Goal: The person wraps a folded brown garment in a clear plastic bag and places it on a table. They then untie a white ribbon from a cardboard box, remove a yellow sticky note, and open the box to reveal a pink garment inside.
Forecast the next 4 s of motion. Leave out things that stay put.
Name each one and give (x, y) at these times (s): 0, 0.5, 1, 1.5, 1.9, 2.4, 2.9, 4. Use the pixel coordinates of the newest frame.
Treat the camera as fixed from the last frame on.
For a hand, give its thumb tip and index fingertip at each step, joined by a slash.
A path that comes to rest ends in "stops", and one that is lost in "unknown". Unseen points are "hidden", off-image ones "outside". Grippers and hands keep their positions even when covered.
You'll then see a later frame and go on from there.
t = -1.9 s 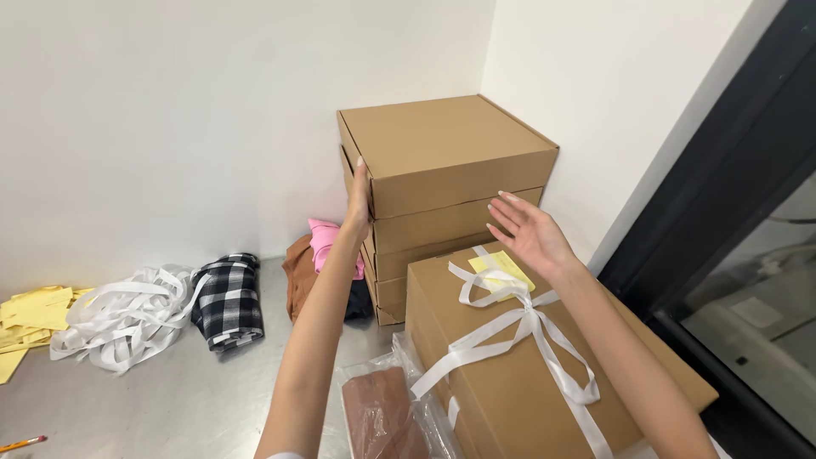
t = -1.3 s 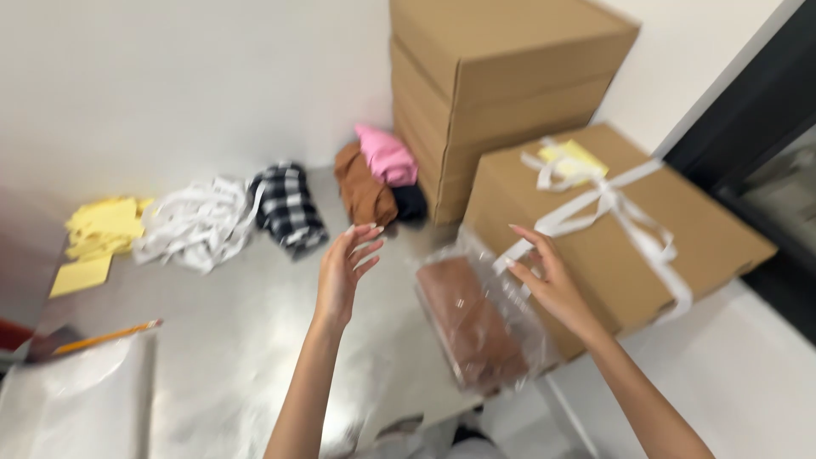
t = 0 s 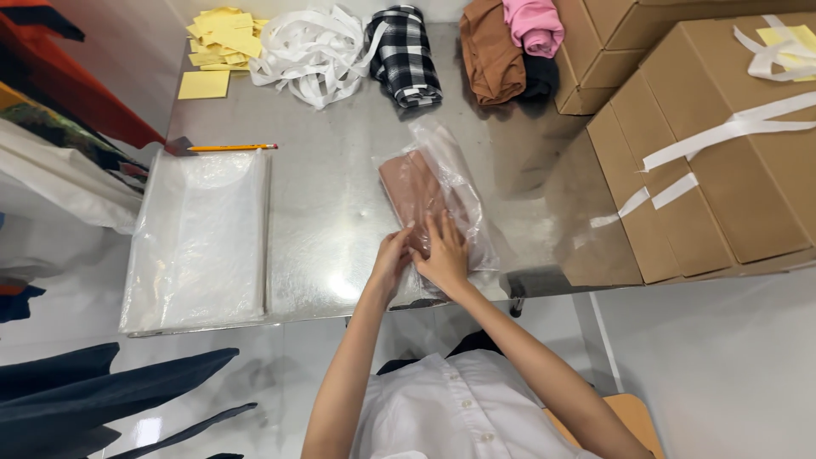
folded brown garment: (417, 204) (428, 216) (411, 223) (391, 227) (337, 218) (323, 207) stops
clear plastic bag: (436, 207) (448, 214) (429, 220) (424, 219) (409, 214) (402, 219) (399, 214) (395, 205)
left hand: (417, 220)/(409, 230) (436, 218)/(396, 226) (405, 219)/(399, 217) (375, 234)/(382, 232) (336, 218)/(321, 203) (400, 204)/(392, 190) (508, 217)/(502, 210) (498, 194)/(494, 208)
right hand: (412, 254)/(427, 214) (491, 198)/(498, 200) (455, 195)/(457, 191) (479, 188)/(470, 193) (493, 183)/(488, 174) (495, 182)/(498, 177) (511, 218)/(514, 211) (501, 173)/(508, 167)

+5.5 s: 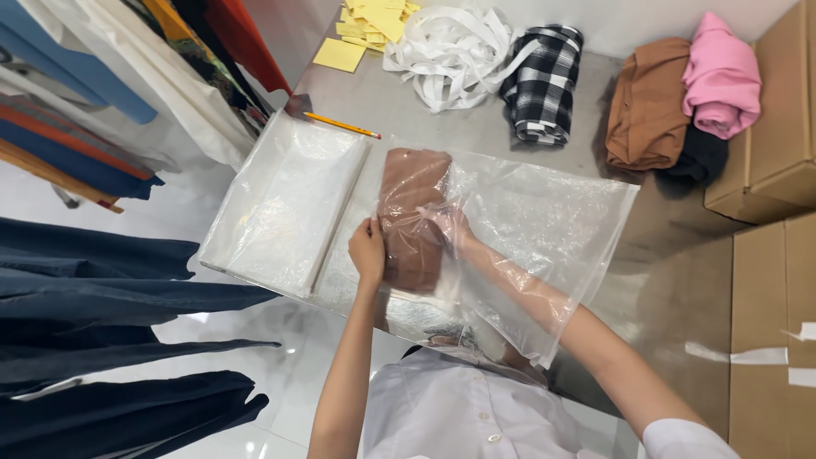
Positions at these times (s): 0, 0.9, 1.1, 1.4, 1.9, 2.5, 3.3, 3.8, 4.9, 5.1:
folded brown garment: (413, 219) (545, 266) (630, 296) (675, 339) (689, 293) (582, 209) (635, 107) (632, 98) (630, 105) (630, 105)
clear plastic bag: (497, 242) (512, 267) (491, 252) (483, 256) (490, 250) (490, 250) (490, 250) (490, 250) (494, 261) (503, 262)
left hand: (375, 217)/(380, 223) (387, 220)/(393, 224) (380, 218)/(388, 224) (373, 216)/(386, 226) (427, 217)/(419, 200) (612, 206)/(570, 184) (571, 110)/(572, 117) (538, 125)/(545, 130) (375, 269)/(376, 254) (386, 284)/(377, 254)
right hand: (421, 215)/(428, 213) (540, 251)/(553, 236) (628, 291)/(637, 273) (692, 339)/(686, 313) (697, 304)/(729, 265) (596, 220)/(624, 193) (642, 99)/(679, 86) (635, 115)/(680, 98) (593, 326)/(592, 331) (621, 319)/(606, 332)

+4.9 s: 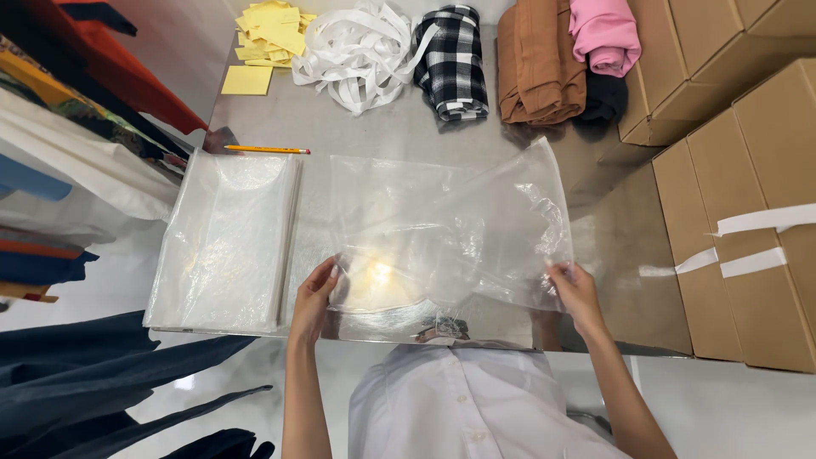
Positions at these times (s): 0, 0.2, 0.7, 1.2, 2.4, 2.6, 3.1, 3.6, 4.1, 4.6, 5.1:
clear plastic bag: (449, 232) (456, 231) (468, 227) (458, 229) (454, 240) (459, 234) (460, 228) (454, 230) (459, 235) stops
left hand: (336, 270)/(335, 257) (351, 282)/(336, 256) (347, 279)/(345, 285) (334, 274)/(332, 272) (364, 253)/(358, 238) (380, 255)/(356, 238) (346, 249)/(346, 238) (348, 240)/(344, 225) (353, 278)/(337, 266) (343, 284)/(338, 277) (376, 252)/(356, 235)
right hand: (549, 265)/(550, 270) (571, 251)/(562, 267) (587, 264)/(589, 268) (549, 242)/(561, 225) (372, 229)/(370, 204) (369, 241)/(367, 216) (437, 209)/(444, 185) (432, 213)/(436, 189) (413, 216)/(415, 198) (346, 248)/(344, 222) (380, 240)/(364, 220)

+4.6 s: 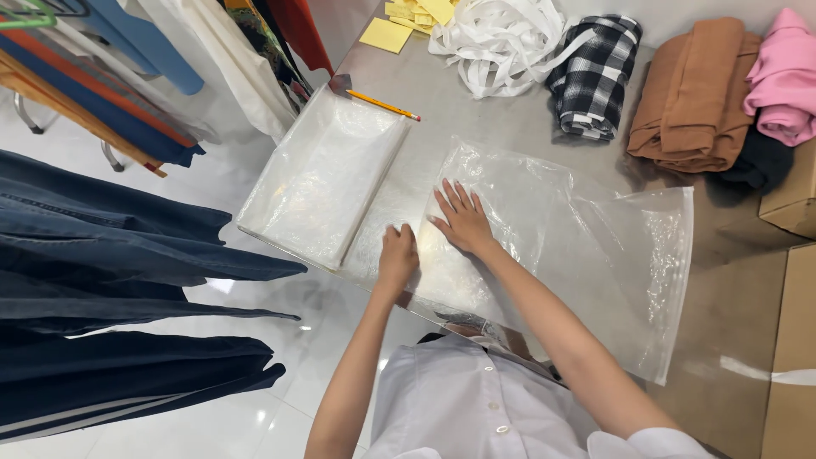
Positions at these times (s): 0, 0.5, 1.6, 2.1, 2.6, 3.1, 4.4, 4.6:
clear plastic bag: (551, 252) (552, 245) (552, 245) (552, 245) (552, 245) (552, 245) (557, 258) (567, 261)
left hand: (412, 250)/(410, 241) (458, 232)/(443, 208) (486, 147)/(477, 131) (483, 149)/(473, 133) (497, 218)/(485, 199) (493, 253)/(478, 227) (519, 238)/(526, 221) (577, 283)/(579, 265)
right hand: (430, 217)/(435, 192) (462, 222)/(454, 198) (503, 175)/(503, 151) (667, 214)/(691, 200) (556, 247)/(565, 224) (514, 270)/(516, 250) (636, 279)/(617, 267) (639, 275)/(615, 265)

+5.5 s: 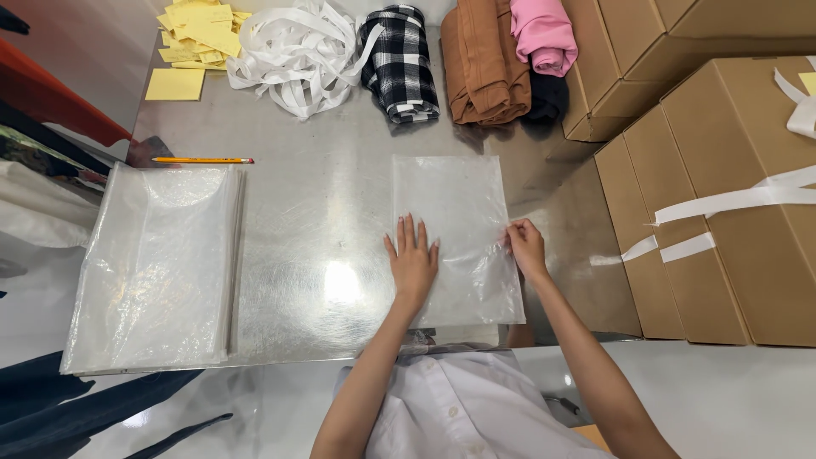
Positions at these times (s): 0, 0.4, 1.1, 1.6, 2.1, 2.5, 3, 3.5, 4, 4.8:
clear plastic bag: (454, 240) (455, 243) (274, 250) (157, 244) (167, 249) stops
left hand: (437, 242)/(422, 222) (410, 237)/(387, 220) (211, 283)/(203, 273) (65, 249)/(52, 241) (109, 242)/(79, 221) (160, 206)/(152, 185) (158, 198)/(146, 178) (134, 186)/(134, 168) (134, 184)/(132, 165) (105, 293)/(102, 265)
right hand: (508, 227)/(505, 229) (502, 230)/(512, 229) (336, 235)/(333, 226) (211, 237)/(219, 233) (225, 237)/(234, 242) (193, 212)/(199, 182) (176, 198)/(190, 166) (175, 202)/(187, 170) (131, 238)/(136, 207) (171, 258)/(183, 228)

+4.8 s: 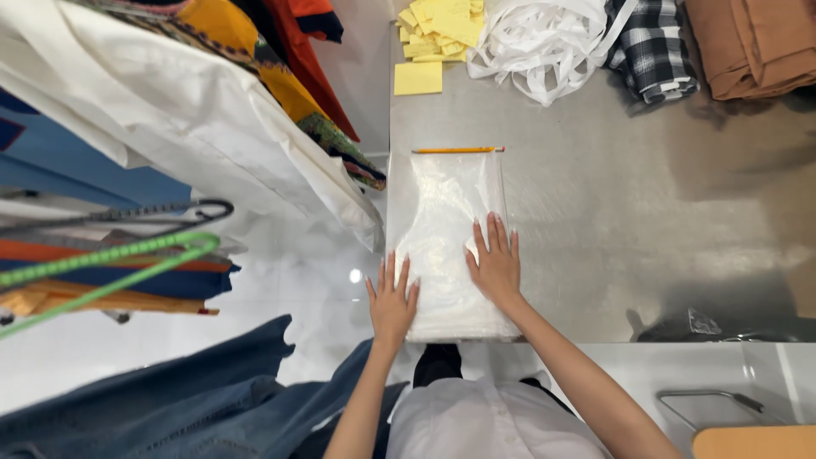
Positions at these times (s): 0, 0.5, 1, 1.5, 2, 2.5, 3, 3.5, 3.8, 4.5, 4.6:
left hand: (417, 283)/(407, 258) (423, 289)/(413, 263) (621, 299)/(603, 281) outside outside outside outside outside outside outside outside/(789, 311)
right hand: (465, 253)/(472, 225) (491, 320)/(483, 288) outside outside outside outside outside outside outside outside outside

